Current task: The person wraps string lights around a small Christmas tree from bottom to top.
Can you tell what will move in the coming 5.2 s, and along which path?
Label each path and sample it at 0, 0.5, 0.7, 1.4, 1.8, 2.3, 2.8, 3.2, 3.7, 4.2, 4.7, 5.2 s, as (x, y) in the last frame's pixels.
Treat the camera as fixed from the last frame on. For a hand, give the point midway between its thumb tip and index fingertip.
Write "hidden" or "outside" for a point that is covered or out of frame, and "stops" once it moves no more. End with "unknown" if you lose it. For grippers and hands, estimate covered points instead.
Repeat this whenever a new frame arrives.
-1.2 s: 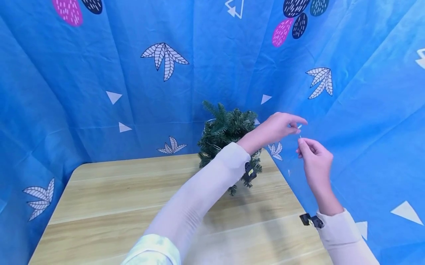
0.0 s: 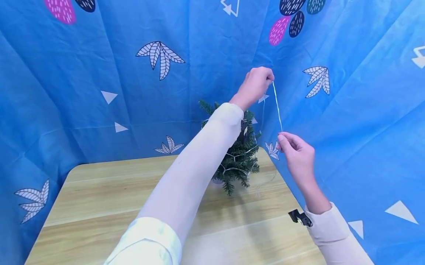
white string lights: (276, 107) (269, 111) (263, 111) (245, 117) (241, 119) (233, 123) (224, 133) (218, 142) (219, 148) (227, 152) (232, 143) (232, 136)
left hand: (271, 79) (262, 64) (254, 62) (220, 62) (210, 71) (200, 82) (196, 91) (192, 100) (196, 111) (199, 120) (199, 125) (198, 126)
right hand: (277, 136) (269, 141) (265, 143) (258, 148) (257, 150) (253, 156) (246, 167) (238, 178) (237, 181) (250, 174) (270, 155) (270, 142)

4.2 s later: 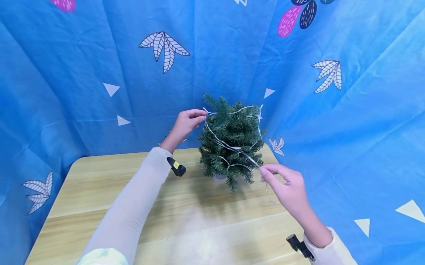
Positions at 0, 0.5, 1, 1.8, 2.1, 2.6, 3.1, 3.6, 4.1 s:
white string lights: (234, 149) (240, 139) (239, 132) (252, 130) (256, 130) (256, 130) (256, 129) (254, 127) (251, 127)
left hand: (204, 115) (204, 121) (203, 122) (246, 126) (258, 129) (255, 130) (253, 129) (248, 129) (246, 127)
right hand: (259, 172) (281, 152) (280, 138) (274, 143) (272, 144) (273, 145) (275, 134) (273, 112) (261, 119)

